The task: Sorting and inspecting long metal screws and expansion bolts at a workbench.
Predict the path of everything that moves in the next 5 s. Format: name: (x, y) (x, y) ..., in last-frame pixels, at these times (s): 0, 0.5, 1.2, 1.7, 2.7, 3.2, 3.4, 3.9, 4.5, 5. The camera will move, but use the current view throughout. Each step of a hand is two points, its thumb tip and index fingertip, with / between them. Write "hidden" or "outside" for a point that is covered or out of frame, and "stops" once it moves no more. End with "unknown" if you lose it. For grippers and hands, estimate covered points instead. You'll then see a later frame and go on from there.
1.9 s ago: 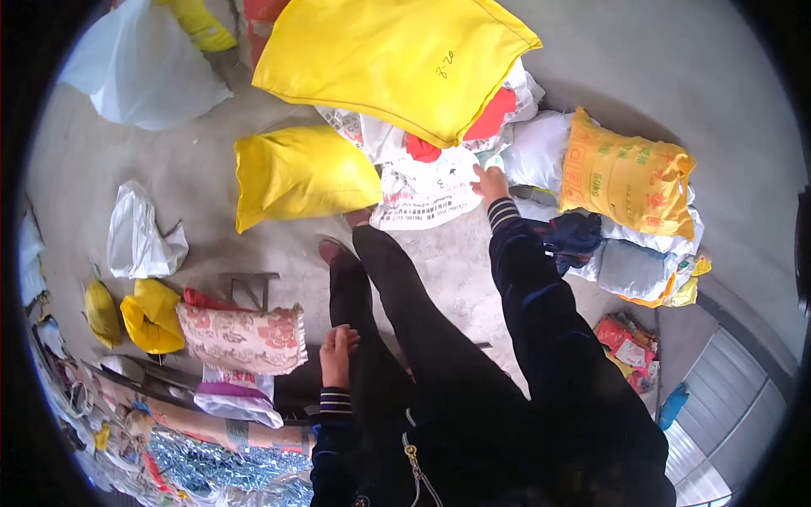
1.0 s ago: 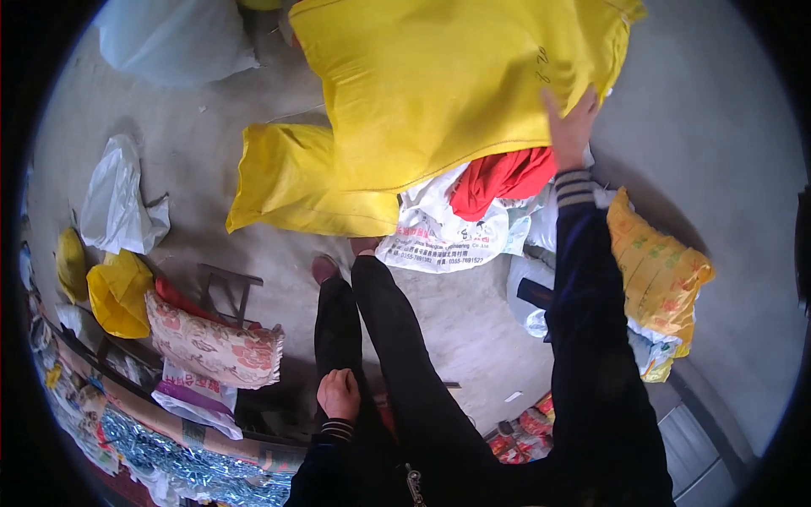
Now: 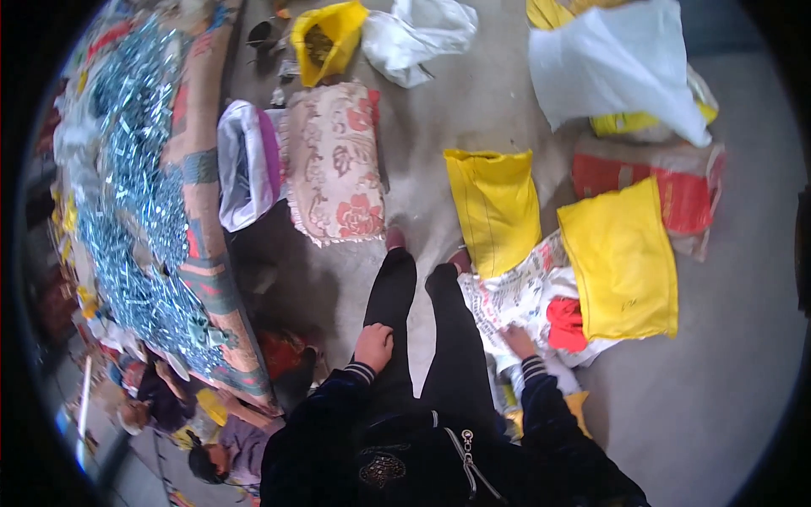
small shiny metal piece: hidden hidden hidden hidden (427, 193) (418, 165) (366, 157) hidden hidden hidden
left hand: (390, 336)/(390, 332) (333, 359)/(336, 361) (324, 337)/(330, 340) (292, 342)/(299, 345) (304, 287)/(295, 281) (320, 288)/(311, 289) (321, 298)/(309, 296) (321, 328)/(329, 334) (298, 310)/(307, 313) (258, 310)/(265, 312)
right hand: (495, 333)/(505, 331) (469, 315)/(486, 310) (408, 211)/(430, 209) (423, 229)/(438, 237) (421, 194)/(434, 191) (411, 169)/(416, 163) (364, 158)/(365, 157) (268, 152)/(274, 155) (171, 159)/(177, 155) (348, 57)/(357, 52)

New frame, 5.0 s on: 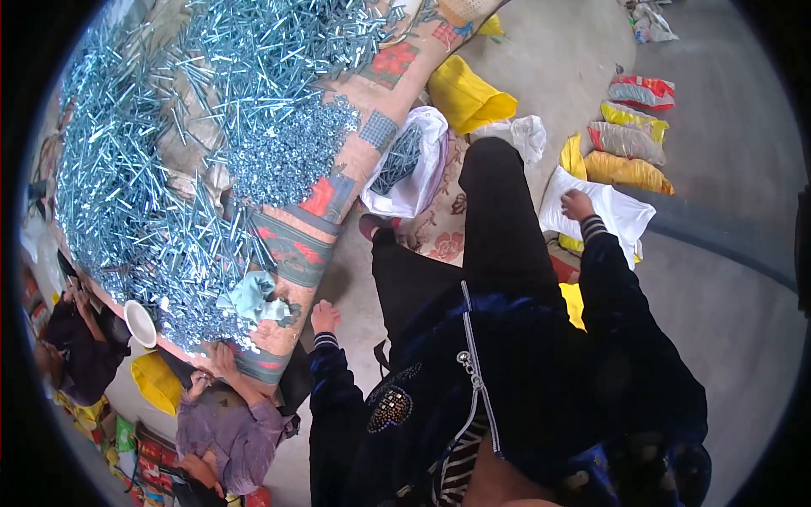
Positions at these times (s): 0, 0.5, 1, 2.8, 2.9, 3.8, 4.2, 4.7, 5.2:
hand rake with twine-wrapped neck: hidden outside outside outside outside outside (385, 24) outside outside
left hand: (331, 285)/(337, 289) (324, 319)/(328, 324) (331, 191)/(331, 194) outside outside (377, 10)/outside (341, 37)/(345, 27) outside outside
right hand: (575, 198)/(576, 197) (516, 136)/(517, 134) (394, 12)/(400, 13) (387, 18)/outside (394, 21)/outside (394, 22)/(402, 3) (401, 55)/(401, 35) outside outside

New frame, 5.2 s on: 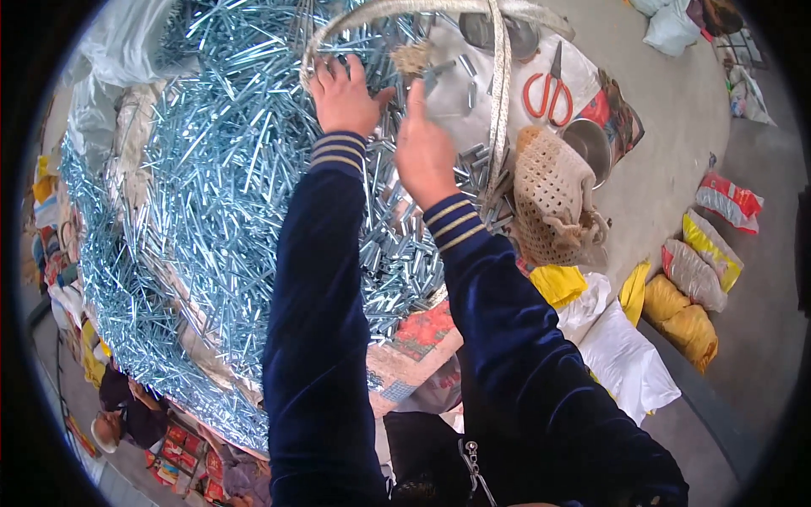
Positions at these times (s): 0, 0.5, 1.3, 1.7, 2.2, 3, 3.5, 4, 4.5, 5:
hand rake with twine-wrapped neck: (412, 60) (426, 190) (495, 123) (438, 225) (270, 118) (292, 111) stops
white braided strap: (501, 82) (501, 82) (501, 82) (501, 82) (501, 82) (501, 82) (501, 82) (501, 82) (501, 82) (486, 245)
left hand: (387, 88)/(347, 56) (382, 180)/(370, 153) (388, 272)/(389, 257) (392, 204)/(391, 185) (386, 212)/(381, 203) (410, 163)/(394, 131) (405, 221)/(399, 197) (462, 276)/(462, 233) (385, 318)/(387, 291) (403, 346)/(393, 325)
right hand: (409, 127)/(429, 86) (424, 268)/(441, 224) (477, 194)/(499, 159) (447, 290)/(462, 251) (345, 125)/(321, 107) (464, 66)/(472, 63) (404, 201)/(401, 180) (444, 146)/(470, 126) (408, 277)/(422, 249) (473, 257)/(470, 246)

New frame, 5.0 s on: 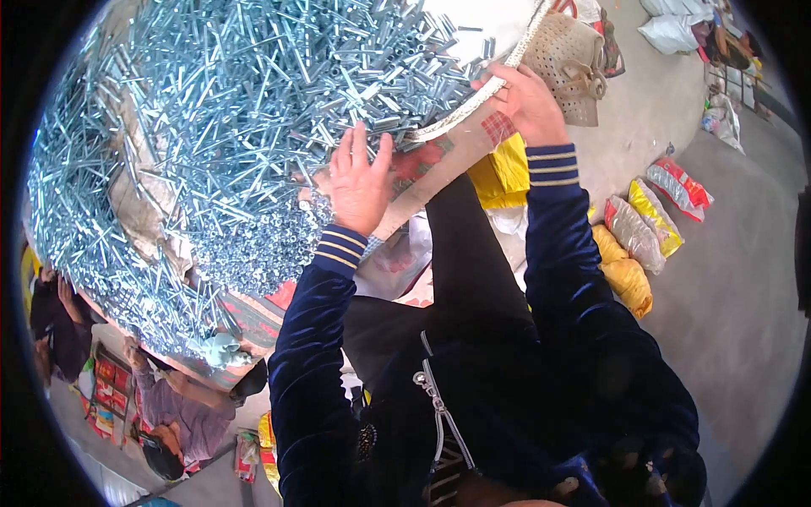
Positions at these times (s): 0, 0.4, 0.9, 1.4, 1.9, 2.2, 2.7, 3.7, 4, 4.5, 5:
white braided strap: (497, 81) outside outside outside outside outside (404, 160) stops
left hand: (388, 171)/(388, 136) (415, 105)/(364, 63) (332, 10)/(316, 24) outside/(319, 9) (411, 13)/(375, 18) (433, 40)/(396, 24) (366, 227)/(359, 213) (338, 302)/(333, 298) (345, 295)/(342, 300) (358, 308)/(356, 311) (315, 265)/(311, 262)
right hand: (500, 66)/(494, 62) outside unknown

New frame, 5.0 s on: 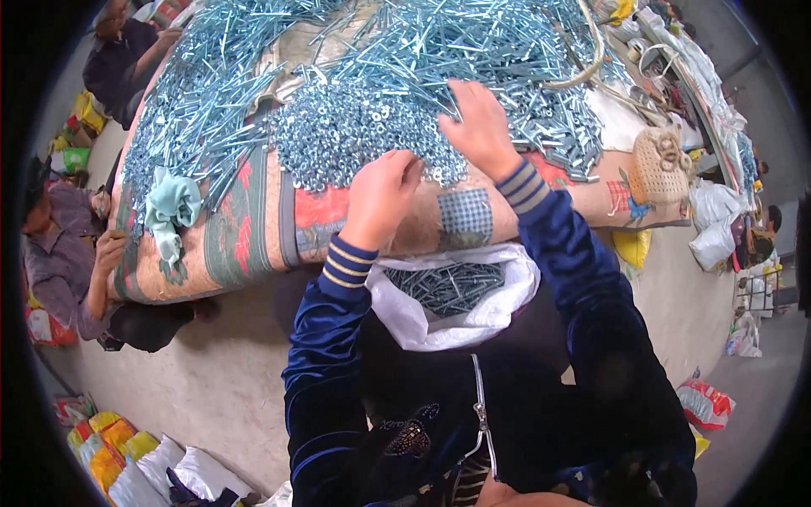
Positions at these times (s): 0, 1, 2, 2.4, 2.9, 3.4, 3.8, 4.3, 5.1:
bunch of long metal screws: hidden hidden (450, 84) (465, 114) (491, 118) (494, 124) (505, 125) (505, 146) (467, 245)
left hand: (419, 166)/(412, 167) (422, 174)/(412, 180) (478, 86)/(468, 73) (488, 92)/(481, 88) (505, 91)/(503, 89) (437, 53)/(435, 52) (476, 151)/(474, 146) (508, 173)/(494, 132) (487, 273)/(487, 274)
right hand: (445, 113)/(452, 84) (407, 80)/(405, 71) (453, 125)/(470, 89) (459, 146)/(477, 113) (459, 131)/(470, 122) (473, 123)/(478, 111) (484, 124)/(488, 120) (508, 120)/(507, 115) (510, 149)/(512, 150)

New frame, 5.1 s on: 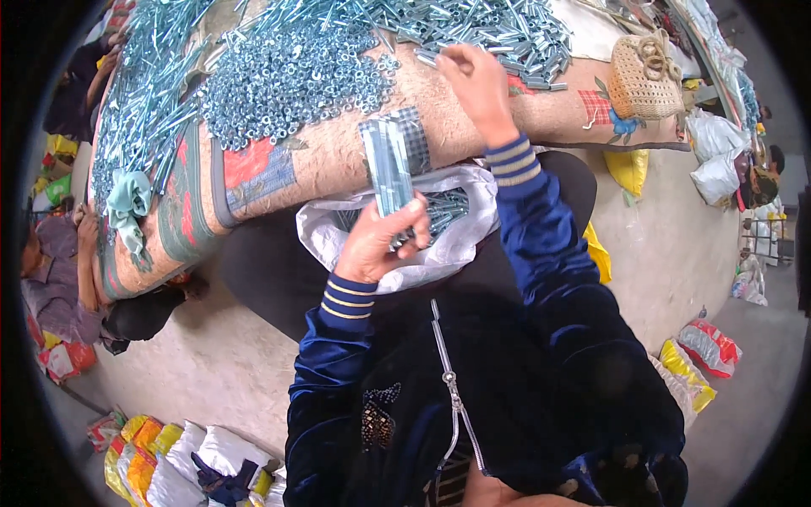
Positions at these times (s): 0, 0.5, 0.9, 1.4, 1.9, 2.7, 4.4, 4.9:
bunch of long metal screws: (392, 175) (357, 197) (372, 202) (337, 199) (404, 182) (548, 167) (529, 149) (503, 141)
short metal expansion sleeve: (427, 58) (415, 62) (391, 137) (379, 211) (435, 190) (580, 195) (555, 181) (523, 167)
single long metal screw: hidden hidden hidden (405, 166) (450, 152) (604, 193) (568, 164) (547, 136)
left hand: (418, 203)/(424, 205) (382, 217)/(389, 212) (393, 233)/(395, 231) (368, 220)/(371, 209) (426, 215)/(425, 198) (575, 191)/(571, 199) (551, 184)/(544, 189) (515, 171)/(518, 168)
right hand: (438, 60)/(445, 62) (420, 66)/(416, 58) (402, 128)/(383, 122) (379, 216)/(379, 208) (583, 240)/(575, 248) (433, 129)/(430, 131) (537, 193)/(529, 195) (592, 257)/(588, 255)

